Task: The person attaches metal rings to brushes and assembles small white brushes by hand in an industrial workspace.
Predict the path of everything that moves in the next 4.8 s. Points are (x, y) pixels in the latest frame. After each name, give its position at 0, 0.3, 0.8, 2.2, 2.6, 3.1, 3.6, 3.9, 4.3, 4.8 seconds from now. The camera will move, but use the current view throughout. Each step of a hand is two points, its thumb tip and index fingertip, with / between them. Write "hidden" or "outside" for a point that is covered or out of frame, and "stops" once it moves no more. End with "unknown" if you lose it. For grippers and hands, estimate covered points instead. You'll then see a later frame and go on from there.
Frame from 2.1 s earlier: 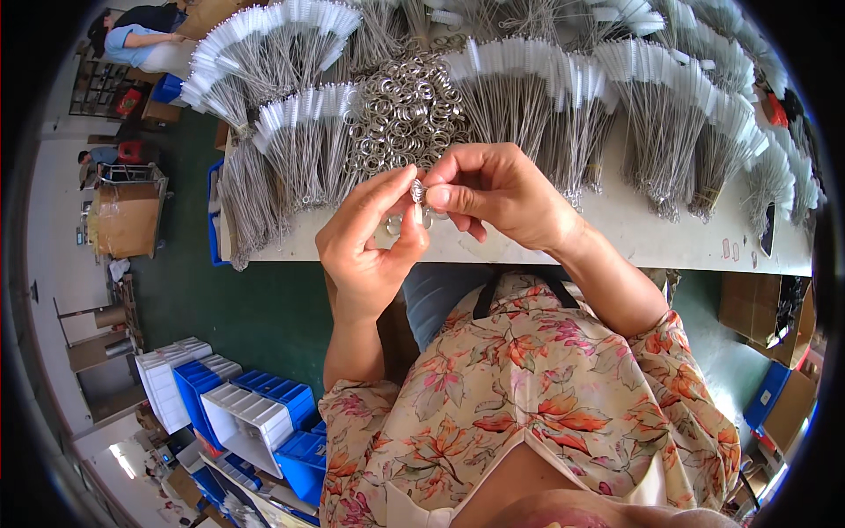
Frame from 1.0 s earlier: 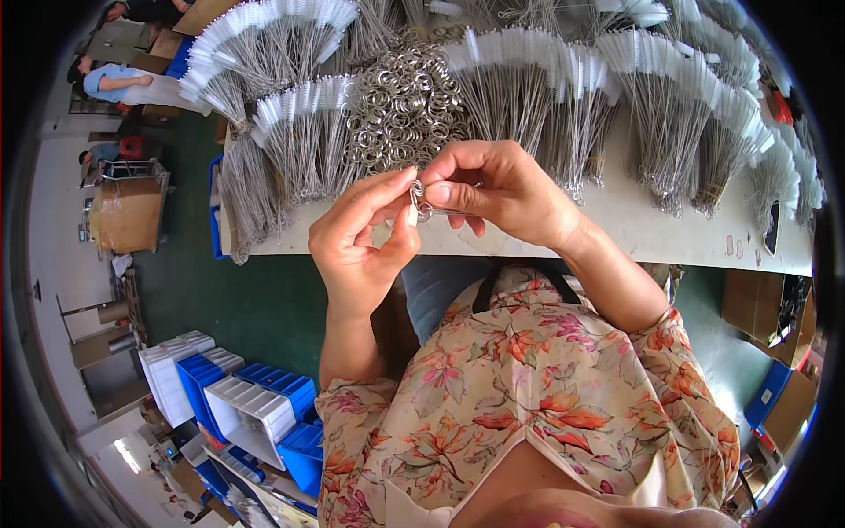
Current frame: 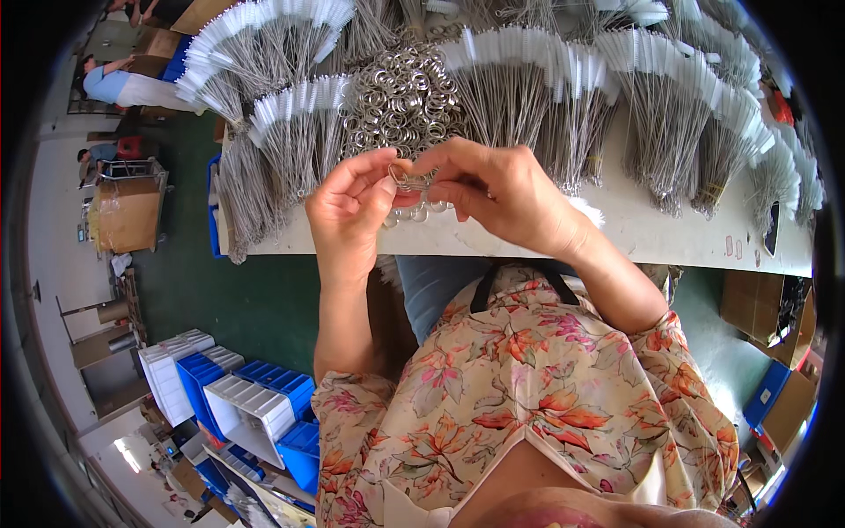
bunch of white wire brushes: (528, 205) (530, 202) (523, 201) (555, 214) stops
metal ring: (412, 173) (422, 190) (429, 189) (482, 223) stops
bunch of assorted white wire brushes: hidden hidden hidden (510, 37) (692, 85) (695, 117) (746, 119) (794, 190) (796, 193) (769, 153)
left hand: (391, 179)/(394, 154) (415, 203)/(409, 172) (414, 193)/(417, 169) (243, 167)/(244, 171) (282, 125)/(281, 131) (334, 122)/(325, 128) (339, 122)/(329, 126) (329, 128)/(325, 130) (278, 123)/(279, 113) (345, 132)/(369, 138)
right hand: (438, 198)/(431, 184) (440, 186)/(439, 176) (445, 194)/(435, 182) (507, 64)/(513, 72) (688, 92)/(684, 94) (680, 110)/(684, 119) (734, 118)/(729, 123) (796, 183)/(789, 178) (792, 191)/(788, 183) (751, 128)/(757, 130)

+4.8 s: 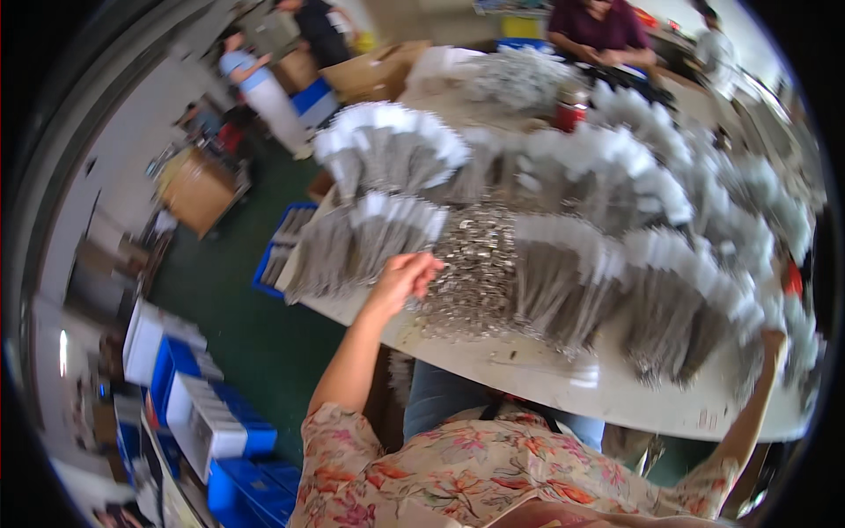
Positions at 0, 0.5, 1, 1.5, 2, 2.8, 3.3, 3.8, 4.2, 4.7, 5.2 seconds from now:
bunch of white wire brushes: (554, 370) (554, 370) (554, 370) (554, 370) (554, 370) (554, 370) (556, 369) (569, 371) (562, 377) (538, 372) (530, 373)
metal ring: (494, 358) (494, 358) (494, 358) (494, 358) (494, 358) (494, 358) (497, 363) (495, 362) (491, 355) (481, 338) (483, 338)
bunch of assorted white wire brushes: (772, 323) (781, 277) (485, 330) (577, 332) (558, 391) (669, 416) (654, 420) (582, 384) hidden hidden hidden
left hand: (428, 254)/(441, 266) (534, 294)/(546, 291) (507, 301)/(495, 289) (525, 328)/(505, 265) (532, 382)/(534, 361) (479, 358)/(468, 344) (496, 364)/(489, 359) (492, 360)/(484, 359) (489, 352)/(490, 346) (473, 336)/(485, 327) (474, 337)/(489, 327)
right hand: (759, 303)/(765, 303) (779, 283)/(770, 263) (551, 294)/(535, 295) (579, 306)/(569, 315) (549, 366)/(548, 376) (620, 401)/(621, 403) (607, 391)/(607, 391) (509, 382)/(512, 377) (505, 377)/(510, 374) (500, 362)/(500, 361) (498, 359)/(498, 359)

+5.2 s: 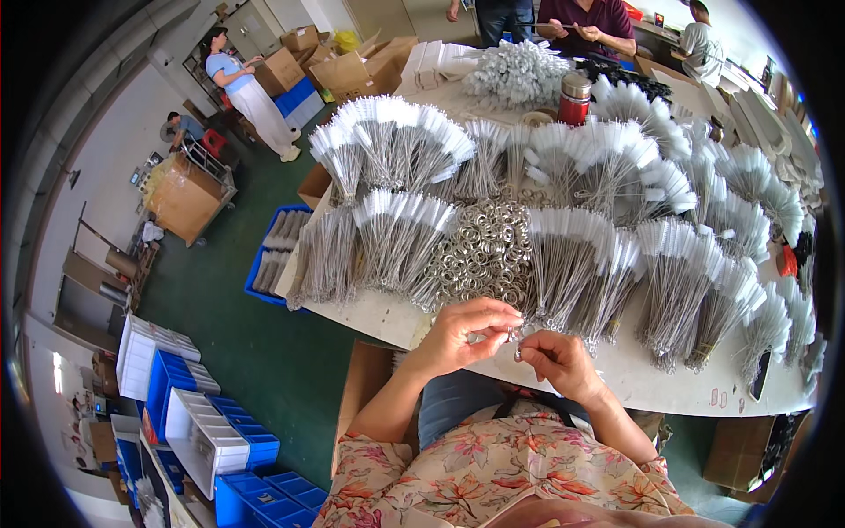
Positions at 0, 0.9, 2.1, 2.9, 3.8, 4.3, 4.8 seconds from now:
bunch of white wire brushes: (554, 366) (582, 312) (568, 309) (520, 322) (391, 450) hidden hidden
metal ring: (514, 333) (523, 290) (496, 283) (515, 307) hidden hidden hidden
left hand: (502, 332)/(518, 321) (506, 297)/(518, 266) (485, 276)/(493, 270) (502, 294)/(512, 298) (430, 416)/(426, 422) (436, 397)/(434, 397) (369, 399)/(373, 397)
right hand: (524, 353)/(523, 353) (533, 290)/(521, 297) (513, 291)/(505, 288) (504, 325)/(512, 309) (486, 367)/(486, 364) (483, 367)/(484, 365) (523, 389)/(515, 391)

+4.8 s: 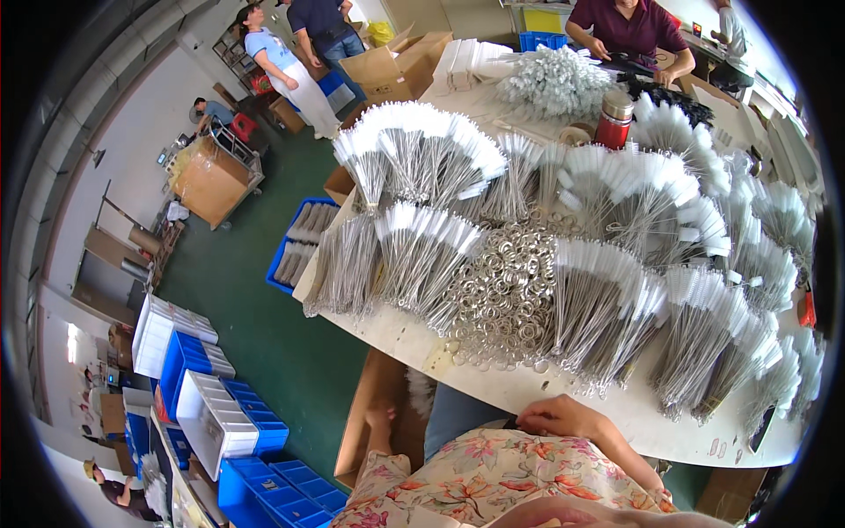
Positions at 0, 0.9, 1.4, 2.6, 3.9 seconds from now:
bunch of white wire brushes: hidden hidden (588, 189) (741, 220) (737, 274)
left hand: (382, 401)/(385, 399) (435, 154)/(427, 154) (475, 138)/(472, 141) (483, 241)/(481, 223) (430, 307)/(440, 307)
right hand: (530, 421)/(522, 421) (618, 232)/(616, 236) (589, 189)/(594, 188) (730, 221)/(732, 224) (747, 271)/(749, 279)

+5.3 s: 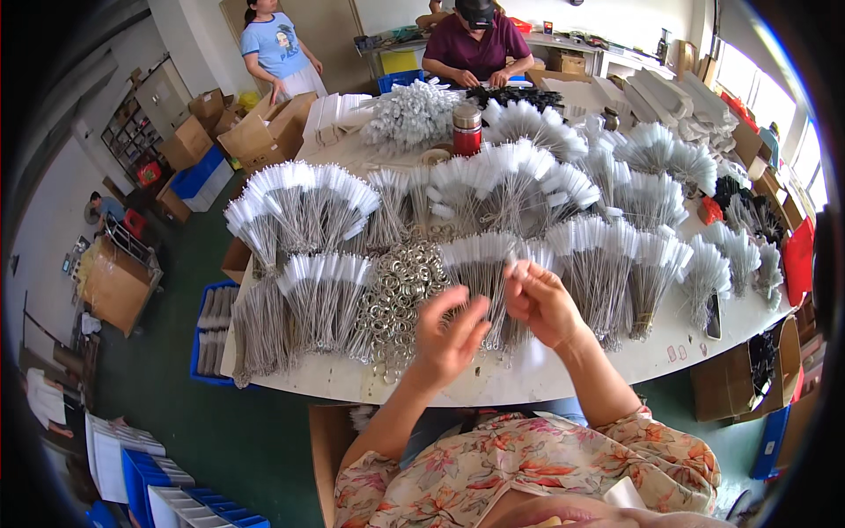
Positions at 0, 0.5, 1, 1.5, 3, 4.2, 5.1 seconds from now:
bunch of white wire brushes: (524, 323) (524, 379) (597, 345) (572, 356) (519, 358) (483, 350) (522, 374)
metal ring: hidden hidden hidden (437, 296) (490, 337) (466, 340) (462, 388)
left hand: (485, 322)/(476, 296) (492, 369)/(483, 353) (441, 292)/(438, 288) (439, 295)/(426, 296) (483, 337)/(489, 329) (461, 350)/(460, 325) (331, 289)/(323, 290)
right hand: (521, 273)/(507, 273) (487, 360)/(488, 372) (557, 374)/(555, 374) (517, 359)/(517, 358) (497, 355)/(492, 352) (481, 335)/(472, 345) (474, 377)/(472, 371)

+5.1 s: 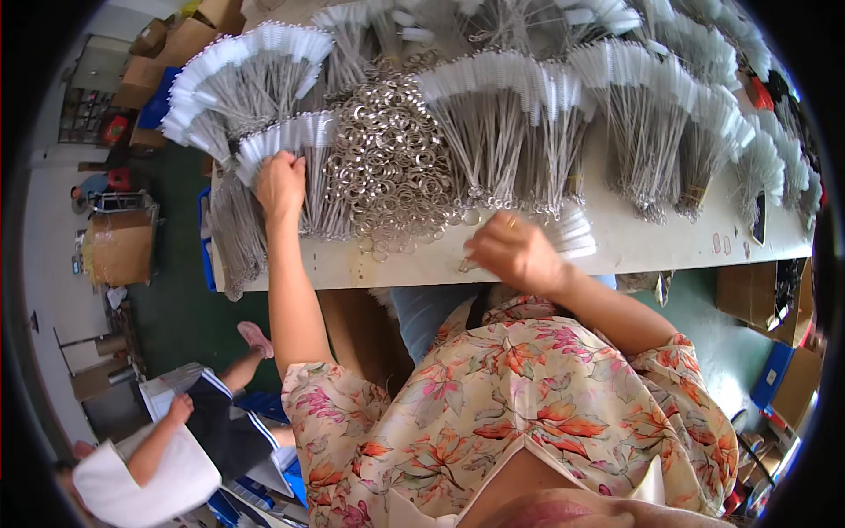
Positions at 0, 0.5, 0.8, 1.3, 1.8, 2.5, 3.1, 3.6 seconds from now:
bunch of assorted white wire brushes: hidden hidden (594, 21) (601, 78) (758, 133) (675, 95) (452, 261) (501, 208)
left hand: (298, 159)/(289, 162) (227, 153)/(235, 148) (234, 229)/(228, 236) (230, 224)/(230, 227) (220, 214)/(225, 207) (540, 163)/(547, 124) (475, 179)/(469, 168) (514, 249)/(413, 82)
right hand: (482, 248)/(478, 240) (484, 98)/(496, 94) (561, 36)/(559, 40) (610, 103)/(614, 102) (755, 137)/(756, 140) (675, 104)/(640, 79) (524, 133)/(497, 139) (504, 207)/(491, 205)

